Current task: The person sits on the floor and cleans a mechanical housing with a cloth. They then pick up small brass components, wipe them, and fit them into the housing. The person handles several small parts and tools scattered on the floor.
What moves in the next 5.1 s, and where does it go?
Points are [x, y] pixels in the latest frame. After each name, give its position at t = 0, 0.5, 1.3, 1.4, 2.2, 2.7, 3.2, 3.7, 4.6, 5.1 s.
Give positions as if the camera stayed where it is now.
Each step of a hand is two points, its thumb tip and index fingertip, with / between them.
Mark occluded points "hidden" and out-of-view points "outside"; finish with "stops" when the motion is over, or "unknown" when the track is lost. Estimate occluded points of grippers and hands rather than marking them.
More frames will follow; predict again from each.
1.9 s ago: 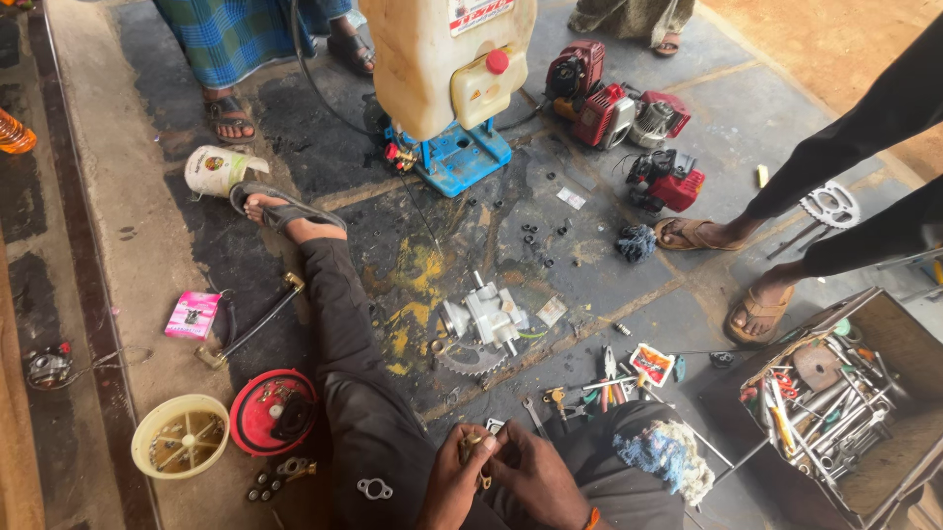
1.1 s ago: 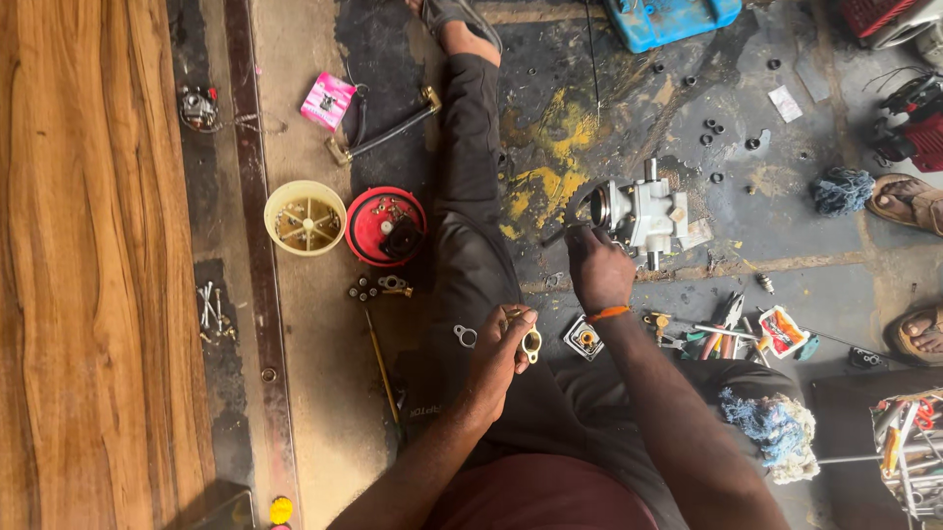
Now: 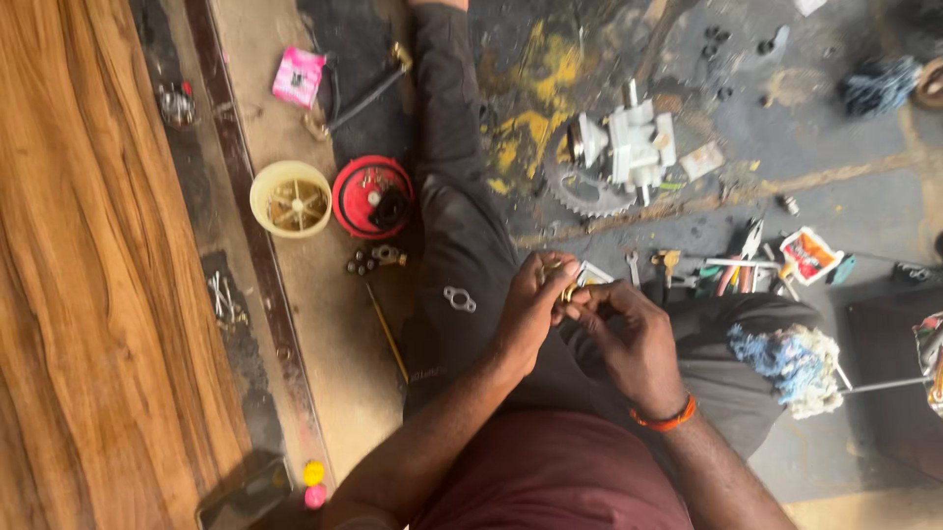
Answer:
brass valve housing: [560, 283] [567, 295] [299, 324] [281, 344] [512, 336] [572, 353] [589, 319] [589, 321] [576, 329] [531, 313]
small brass ring: [283, 353] [283, 353] hidden hidden [517, 317] [648, 322] [620, 325] [598, 326] hidden hidden
left hand: [571, 262]/[572, 262] [566, 267]/[575, 267] [315, 300]/[310, 305] [297, 321]/[274, 328] [529, 323]/[515, 302] [564, 319]/[593, 321] [587, 312]/[593, 306] [598, 317]/[599, 310] [580, 317]/[591, 303] [532, 301]/[543, 290]
right hand: [576, 308]/[580, 298] [611, 306]/[610, 294] [644, 267]/[650, 241] [648, 266]/[654, 239] [563, 323]/[547, 316] [650, 328]/[633, 324] [619, 348]/[631, 330] [609, 344]/[628, 309] [596, 330]/[584, 304] [572, 320]/[564, 292]

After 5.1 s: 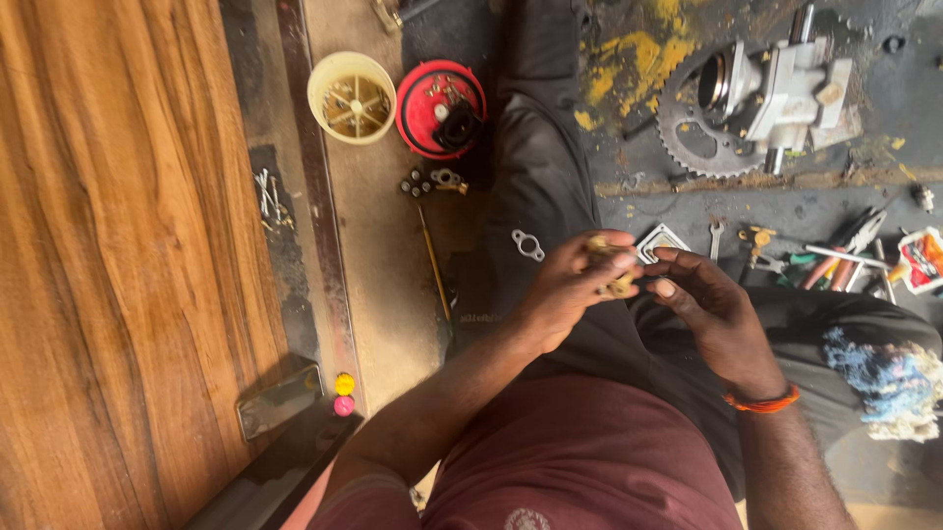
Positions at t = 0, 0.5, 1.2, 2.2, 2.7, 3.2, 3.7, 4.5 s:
brass valve housing: [610, 265] [526, 233] [560, 232] [687, 258] [660, 290] [662, 285] [670, 291] [649, 282]
grey oval gasket: [528, 244] [589, 243] [601, 287] hidden hidden [790, 337] [742, 314] [694, 306]
left hand: [617, 252]/[627, 242] [508, 197]/[531, 202] [565, 206]/[579, 201] [707, 244]/[709, 229] [673, 272]/[684, 261] [658, 259]/[681, 254] [672, 274]/[683, 259] [675, 282]/[676, 271]
right hand: [656, 283]/[650, 250] [537, 271]/[546, 230] [609, 310]/[603, 297] [802, 516]/[778, 494] outside [733, 346]/[779, 314] [744, 315]/[731, 306] [670, 314]/[696, 293]

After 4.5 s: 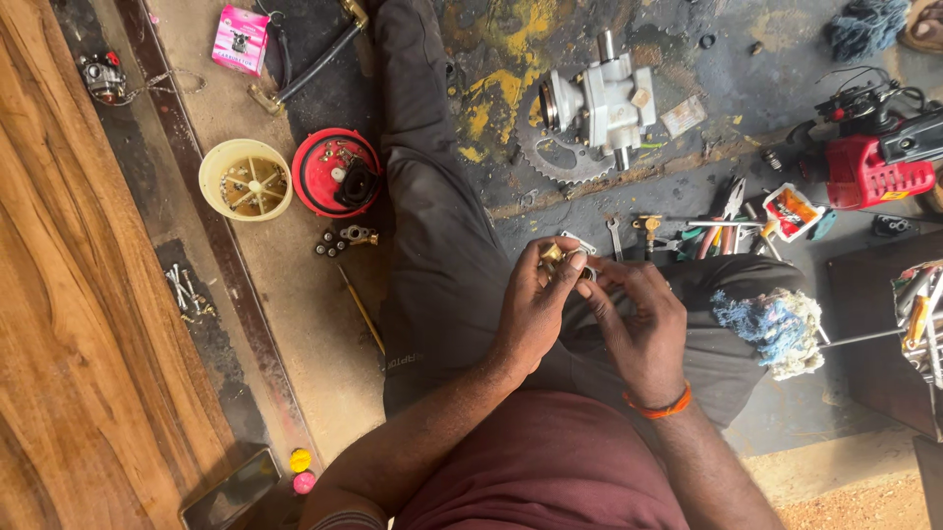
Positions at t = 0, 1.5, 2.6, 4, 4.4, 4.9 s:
brass valve housing: [557, 262] [545, 290] [535, 275] [647, 274] [619, 279] [616, 299]
red and white grease sachet: [793, 211] [793, 211] [793, 211] [679, 275] [660, 276] [661, 298]
left hand: [577, 256]/[579, 246] [561, 296]/[559, 263] [552, 271]/[547, 265] [677, 287]/[665, 267] [650, 297]/[637, 275] [649, 314]/[636, 291]
right hand: [580, 286]/[596, 261] [569, 310]/[566, 286] [858, 265]/[878, 255] [710, 290]/[715, 270] [679, 284]/[674, 271] [660, 295]/[659, 280]

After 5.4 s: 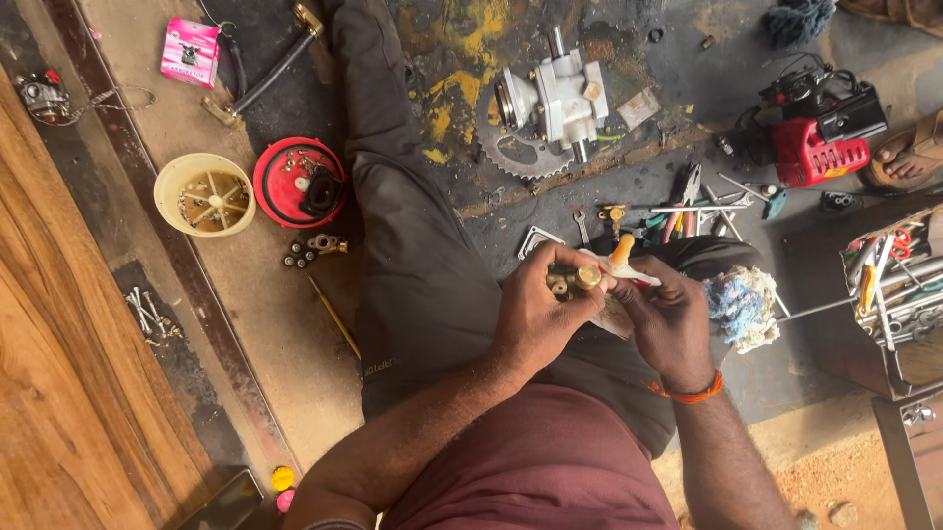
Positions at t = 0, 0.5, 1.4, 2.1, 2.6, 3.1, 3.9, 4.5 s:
brass valve housing: [573, 281] [573, 286] [556, 283] [551, 280] [545, 277] [533, 267] [523, 262] [538, 269]
red and white grease sachet: [622, 287] [618, 288] [581, 272] [589, 290] [835, 241] [782, 202] stops
left hand: [602, 286]/[586, 268] [599, 287]/[582, 269] [574, 291]/[556, 264] [571, 286]/[557, 265] [550, 262]/[562, 242] [543, 267]/[553, 221] [533, 258]/[523, 207] [557, 288]/[528, 197]
right hand: [606, 280]/[609, 267] [599, 287]/[605, 268] [587, 288]/[598, 245] [596, 297]/[636, 242] [875, 246]/outside [635, 333]/[629, 263] [553, 336]/[555, 254] [587, 355]/[550, 288]

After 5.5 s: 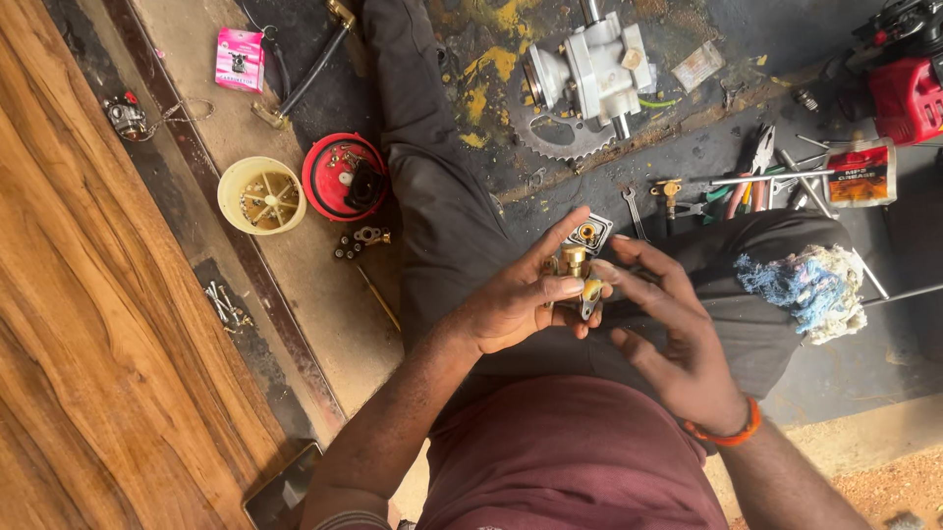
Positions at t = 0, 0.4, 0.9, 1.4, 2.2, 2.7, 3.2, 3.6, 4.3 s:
brass valve housing: [573, 274] [562, 267] [563, 260] [573, 278] [564, 260] [571, 281] [552, 270] [567, 264] [557, 267]
grey oval gasket: [591, 294] [580, 279] [586, 278] [582, 308] [579, 286] [575, 308] [563, 287] [579, 294] [573, 286]
left hand: [570, 282]/[584, 213] [559, 268]/[580, 215] [583, 277]/[578, 213] [585, 299]/[600, 262] [582, 284]/[589, 218] [582, 298]/[598, 262] [546, 273]/[594, 236] [573, 291]/[597, 233] [558, 278]/[594, 212]
right hand: [618, 343]/[604, 276] [619, 343]/[593, 294] [616, 347]/[587, 278] [619, 358]/[570, 301] [643, 340]/[580, 291] [634, 336]/[576, 304] [641, 349]/[619, 311] [618, 348]/[583, 294] [649, 351]/[615, 299]

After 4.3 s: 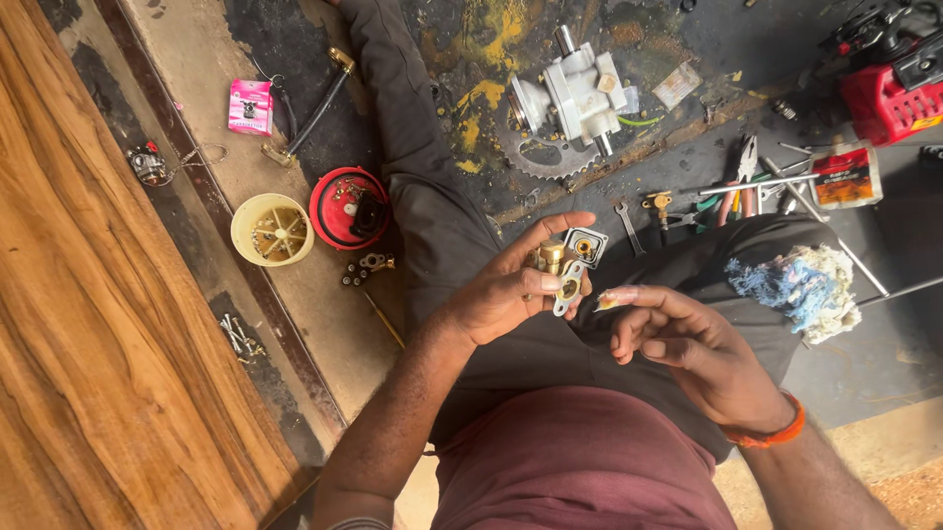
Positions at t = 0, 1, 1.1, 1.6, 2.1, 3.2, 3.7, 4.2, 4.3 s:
brass valve housing: [553, 271] [553, 280] [563, 280] [544, 272] [551, 268] [547, 251] [576, 230] [683, 192] [658, 185]
grey oval gasket: [569, 289] [567, 296] [576, 299] [557, 287] [568, 285] [573, 268] hidden hidden hidden
blue and white cleaning rag: [796, 290] [796, 290] [796, 290] [796, 290] [796, 290] [796, 290] [800, 292] [704, 254] [680, 251]
left hand: [552, 281]/[586, 217] [554, 285]/[589, 237] [567, 291]/[593, 238] [550, 278]/[575, 232] [555, 271]/[574, 224] [562, 259]/[552, 201] [593, 240]/[580, 188] [696, 201]/[685, 156] [666, 194]/[654, 154]
right hand: [649, 348]/[612, 299] [639, 359]/[596, 307] [627, 355]/[587, 304] [607, 356]/[581, 306] [596, 349]/[581, 277] [605, 336]/[590, 260] [763, 303]/[854, 270] [679, 301]/[702, 261] [639, 311]/[658, 259]

